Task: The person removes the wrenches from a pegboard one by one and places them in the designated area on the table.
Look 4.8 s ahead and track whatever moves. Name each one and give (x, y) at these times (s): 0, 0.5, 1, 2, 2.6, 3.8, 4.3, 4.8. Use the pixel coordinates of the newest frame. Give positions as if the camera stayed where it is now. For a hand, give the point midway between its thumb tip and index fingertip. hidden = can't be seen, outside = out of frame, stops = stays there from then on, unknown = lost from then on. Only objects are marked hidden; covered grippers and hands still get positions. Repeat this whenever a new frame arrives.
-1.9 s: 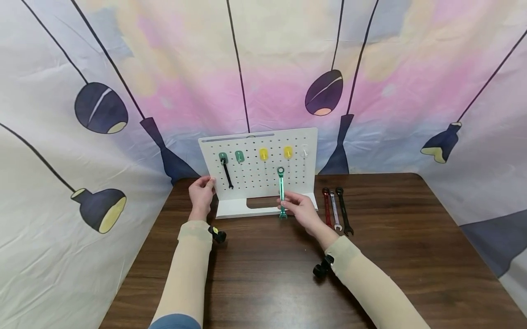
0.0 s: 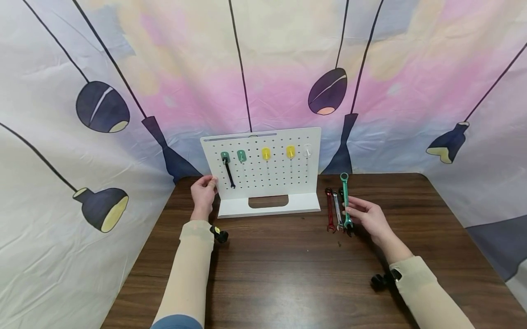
green wrench: (346, 201) (357, 203) (359, 207) (359, 210) stops
right hand: (341, 203) (352, 206) (354, 209) (354, 211) stops

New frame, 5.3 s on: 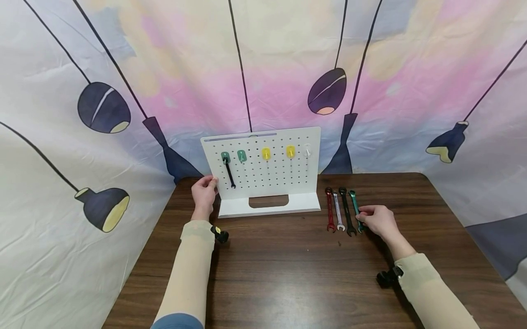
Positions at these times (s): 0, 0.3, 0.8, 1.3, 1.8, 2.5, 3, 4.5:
right hand: (353, 214) (353, 213) (351, 194) (306, 184) (264, 185) (239, 178) (233, 176) (220, 174)

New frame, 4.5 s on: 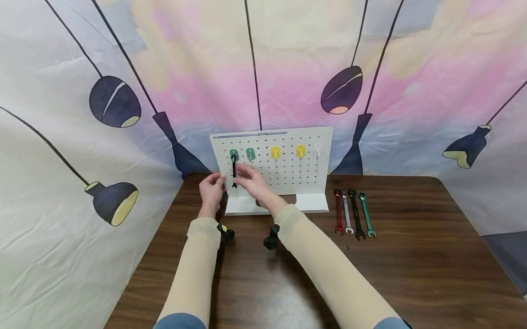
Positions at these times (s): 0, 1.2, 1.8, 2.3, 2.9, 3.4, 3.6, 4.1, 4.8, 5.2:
purple wrench: (234, 172) (236, 181) (237, 182) (236, 182) (236, 182) (236, 181) (236, 181) (235, 180) (236, 181) (252, 185)
right hand: (228, 172) (227, 183) (228, 183) (228, 184) (228, 184) (227, 184) (227, 183) (226, 183) (228, 183) (244, 189)

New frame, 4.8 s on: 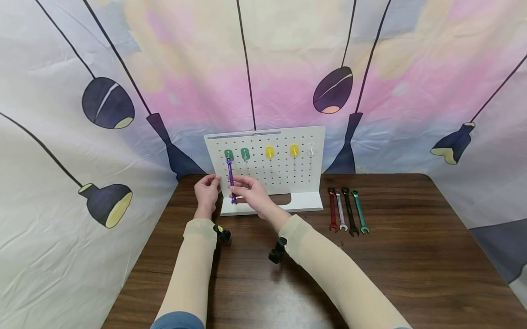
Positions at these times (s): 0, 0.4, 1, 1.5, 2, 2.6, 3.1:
purple wrench: (231, 181) (247, 185) (293, 192) (330, 198) (364, 207) (370, 213) (369, 212)
right hand: (223, 183) (239, 188) (286, 197) (322, 199) (357, 205) (365, 212) (364, 213)

